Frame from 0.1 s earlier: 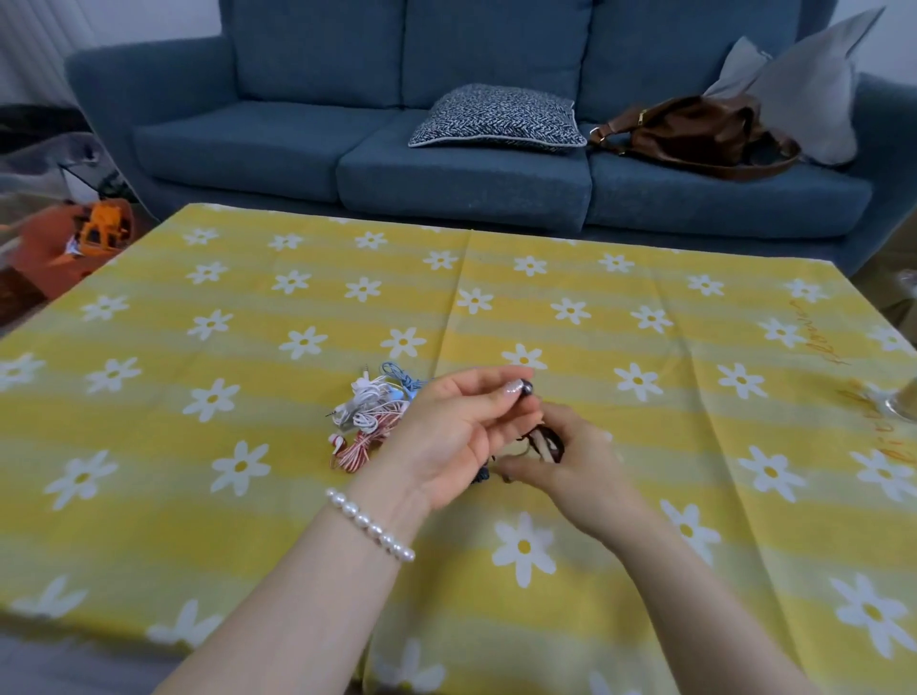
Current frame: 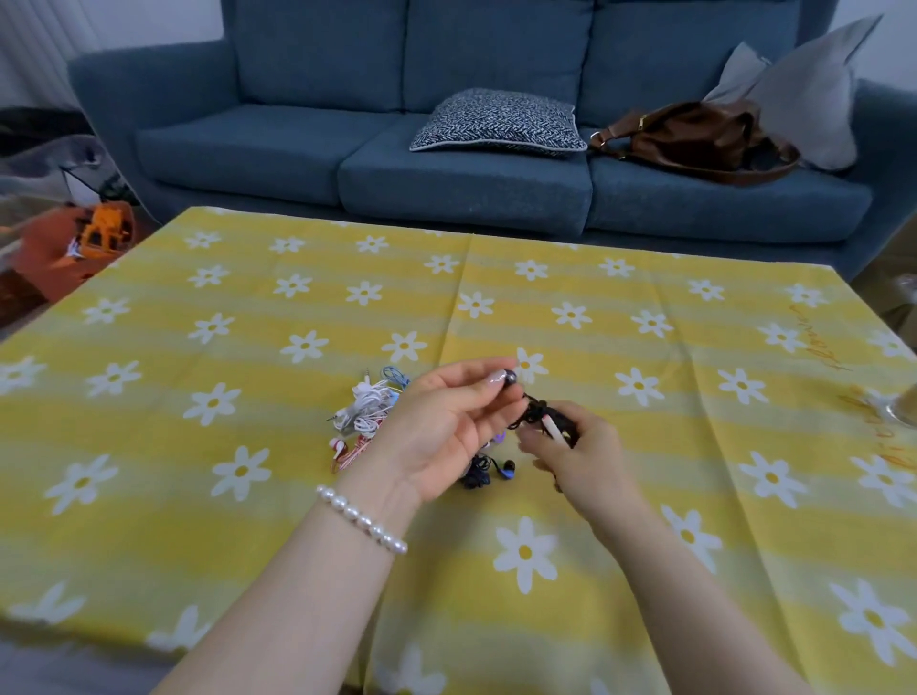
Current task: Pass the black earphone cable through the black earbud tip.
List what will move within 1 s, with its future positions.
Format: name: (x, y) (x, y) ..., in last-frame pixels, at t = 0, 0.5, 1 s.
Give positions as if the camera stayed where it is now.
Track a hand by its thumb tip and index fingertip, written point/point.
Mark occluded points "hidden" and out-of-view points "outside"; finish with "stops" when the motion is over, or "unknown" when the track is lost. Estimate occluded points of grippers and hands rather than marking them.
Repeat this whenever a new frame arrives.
black earphones: (546, 420) (486, 405) (473, 423)
bunch of white, pink and light blue earphones: (367, 413) (397, 411) (412, 415)
bunch of navy and purple earphones: (483, 467) (483, 467) (444, 472)
left hand: (505, 386)/(521, 370) (406, 386)/(380, 368) (461, 424)/(447, 416)
right hand: (518, 430)/(519, 413) (483, 424)/(486, 389) (443, 454)/(450, 397)

